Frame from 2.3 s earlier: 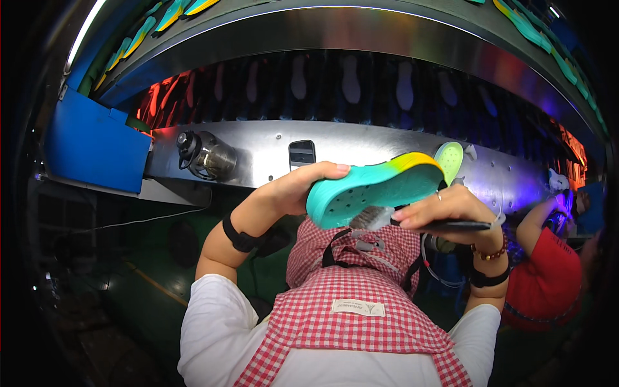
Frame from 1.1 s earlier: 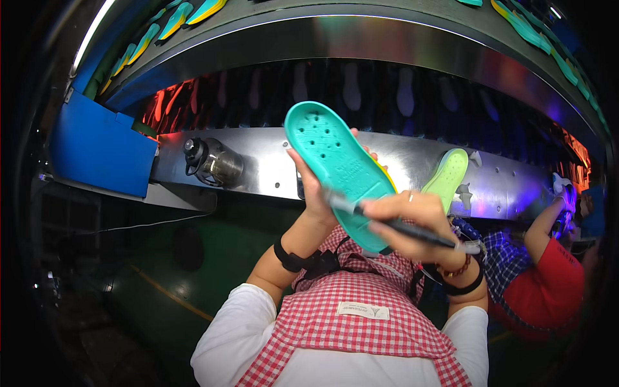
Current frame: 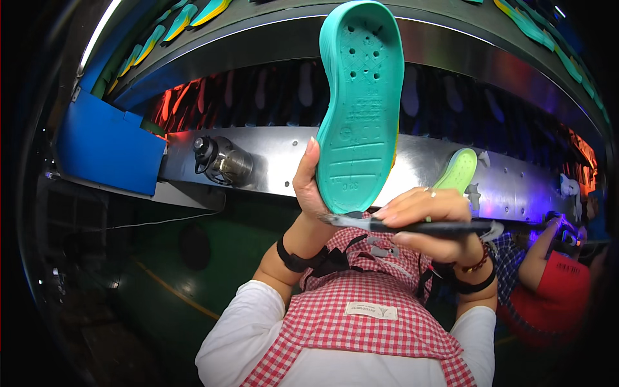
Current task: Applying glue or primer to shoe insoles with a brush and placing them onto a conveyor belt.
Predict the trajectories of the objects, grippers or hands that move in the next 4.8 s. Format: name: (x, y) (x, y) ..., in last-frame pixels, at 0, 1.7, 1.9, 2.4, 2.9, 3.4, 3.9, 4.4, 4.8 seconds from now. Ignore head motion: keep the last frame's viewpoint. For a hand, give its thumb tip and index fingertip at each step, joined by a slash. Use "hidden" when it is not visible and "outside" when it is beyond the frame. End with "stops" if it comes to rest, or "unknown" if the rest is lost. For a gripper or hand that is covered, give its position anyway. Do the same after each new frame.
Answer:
teal and yellow shoe sole: (360, 111) (375, 173) (393, 168) (382, 157) (374, 149) (381, 151) (371, 160) (372, 169) (368, 151)
black-handled glue brush: (406, 226) (431, 217) (422, 180) (432, 155) (422, 198) (416, 194) (424, 155) (396, 172) (391, 198)
left hand: (305, 138)/(354, 118) (351, 165)/(372, 171) (374, 168)/(389, 161) (371, 164)/(382, 151) (341, 149)/(375, 146) (348, 155)/(378, 149) (345, 161)/(374, 157) (358, 167)/(377, 161) (340, 153)/(367, 148)
right hand: (397, 236)/(390, 223) (430, 224)/(419, 211) (403, 180)/(400, 184) (413, 150)/(412, 150) (412, 209)/(409, 187) (410, 201)/(403, 188) (417, 154)/(415, 143) (386, 178)/(394, 156) (387, 208)/(382, 191)

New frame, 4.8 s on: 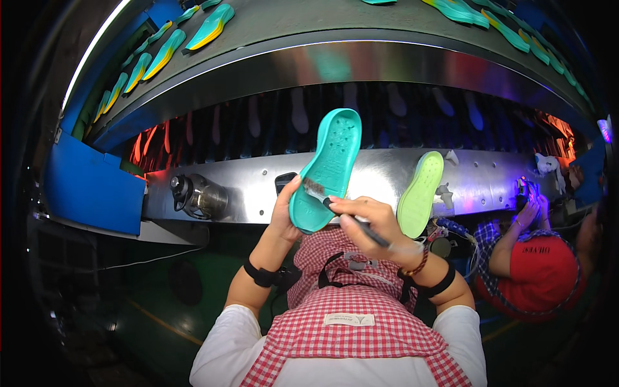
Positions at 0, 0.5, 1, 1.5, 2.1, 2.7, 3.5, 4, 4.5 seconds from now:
teal and yellow shoe sole: (327, 171) (251, 23) (244, 17) stops
teal and yellow shoe sole: (379, 2) (379, 2) (379, 2) outside (332, 71) (339, 199) (322, 198) (279, 175) (267, 163)
black-handled glue brush: (346, 213) (440, 163) (451, 173) (435, 183) (439, 174) (372, 161) (358, 217) (362, 220) (374, 203)
left hand: (297, 178)/(322, 170) (219, 48)/(259, 23) (380, 24)/outside (371, 12)/(356, 3) (279, 110)/(311, 100) (300, 174)/(353, 168) (288, 169)/(338, 158) (238, 170)/(294, 142) (218, 168)/(279, 131)
right hand: (344, 222)/(337, 208) (467, 163)/(445, 152) (451, 179)/(452, 167) (435, 185)/(432, 175) (438, 179)/(435, 166) (366, 163)/(363, 153) (350, 225)/(342, 213) (357, 230)/(348, 218) (370, 214)/(364, 201)

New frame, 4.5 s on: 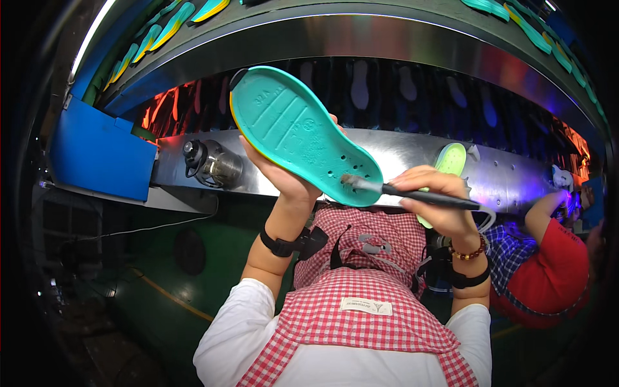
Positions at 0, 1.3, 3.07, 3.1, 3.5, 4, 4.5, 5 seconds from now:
teal and yellow shoe sole: (302, 135) (378, 197) (315, 150) (316, 150) (349, 123) (363, 111) (387, 177) (373, 185)
black-handled glue brush: (408, 193) (420, 222) (410, 224) (410, 210) (398, 217) (406, 213) (416, 244) (426, 221)
left hand: (241, 139)/(312, 105) (346, 179)/(372, 188) (256, 134)/(319, 106) (256, 130)/(319, 102) (297, 146)/(350, 123) (309, 140)/(342, 116) (356, 166)/(382, 159) (352, 175)/(372, 169)
right hand: (403, 203)/(399, 188) (416, 242)/(404, 233) (403, 232)/(397, 218) (408, 223)/(403, 208) (391, 228)/(385, 212) (395, 229)/(391, 215) (405, 249)/(395, 242) (432, 223)/(412, 218)

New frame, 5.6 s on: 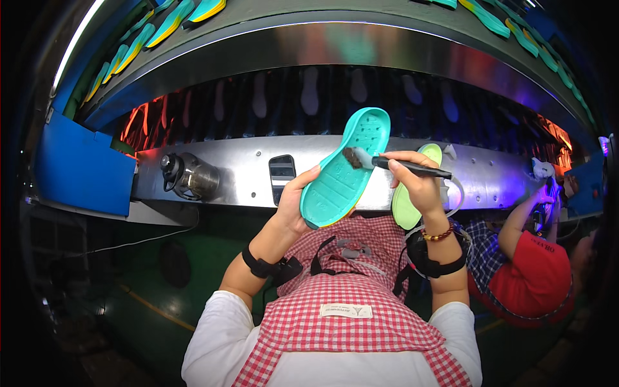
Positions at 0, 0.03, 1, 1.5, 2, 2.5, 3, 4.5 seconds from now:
teal and yellow shoe sole: (344, 169) (344, 169) outside stops
teal and yellow shoe sole: hidden hidden outside outside (389, 61) (358, 196) (330, 179) (318, 122)
black-handled glue brush: (397, 165) (397, 162) (457, 188) (450, 190) (464, 184) (395, 166) (383, 225) (383, 194)
left hand: (317, 166)/(345, 165) (318, 167)/(345, 165) (421, 18)/outside (410, 3)/outside (355, 104)/(363, 85) (318, 165)/(373, 168) (291, 157)/(337, 151) (282, 158)/(336, 131)
right hand: (390, 165)/(385, 157) (391, 162)/(386, 154) (462, 190)/(457, 181) (457, 190)/(449, 181) (463, 193)/(466, 176) (389, 169)/(386, 160) (377, 232)/(370, 222) (393, 201)/(385, 185)

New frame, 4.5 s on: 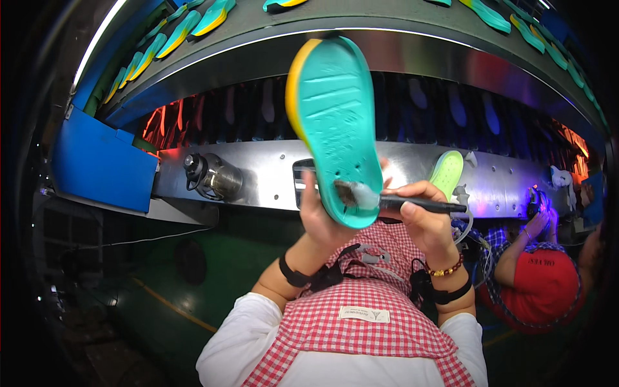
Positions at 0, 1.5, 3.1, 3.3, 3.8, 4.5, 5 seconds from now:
teal and yellow shoe sole: (337, 131) (340, 187) (340, 137) (348, 135) (388, 163) (371, 197) (376, 178)
black-handled glue brush: (399, 202) (420, 219) (395, 211) (401, 207) (405, 226) (434, 223) (430, 163)
left hand: (301, 164)/(354, 139) (307, 156)/(360, 155) (297, 158)/(343, 134) (302, 154)/(349, 133) (339, 151)/(378, 153) (358, 187)/(371, 185) (353, 169)/(378, 168)
right hand: (408, 208)/(400, 193) (415, 233)/(412, 215) (388, 230)/(381, 216) (398, 218)/(393, 201) (401, 239)/(394, 227) (433, 234)/(418, 221) (427, 165)/(425, 152)

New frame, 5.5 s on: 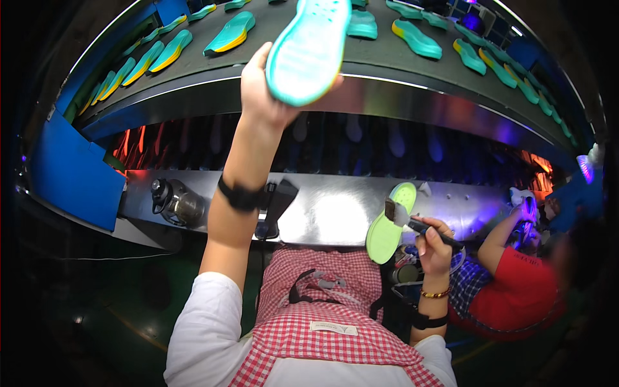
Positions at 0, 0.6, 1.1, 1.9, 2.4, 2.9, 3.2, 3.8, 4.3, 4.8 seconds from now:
teal and yellow shoe sole: (309, 46) (280, 33) (280, 33) (280, 33) (280, 33) (280, 33) (280, 33) hidden hidden hidden
teal and yellow shoe sole: (362, 24) (362, 24) (378, 61) (327, 232) (307, 213) (314, 224) (293, 209) (269, 196) (298, 166) (339, 202)
black-handled glue brush: (422, 227) (426, 228) (432, 231) (364, 215) (347, 253) (354, 243) (358, 246) (361, 249) (346, 238) (362, 272)
left hand: (273, 45)/(314, 33) (386, 54)/(365, 20) (369, 59)/(360, 49) (290, 203)/(341, 206) (269, 196)/(307, 189) (278, 194)/(323, 190) (248, 189)/(307, 183) (209, 191)/(277, 165) (254, 195)/(306, 174) (297, 206)/(327, 210)
right hand: (431, 231)/(424, 219) (435, 231)/(430, 221) (432, 241)/(436, 226) (359, 218)/(357, 208) (337, 256)/(332, 245) (339, 252)/(334, 239) (348, 257)/(343, 244) (354, 262)/(350, 247) (357, 245)/(348, 226) (360, 283)/(351, 275)

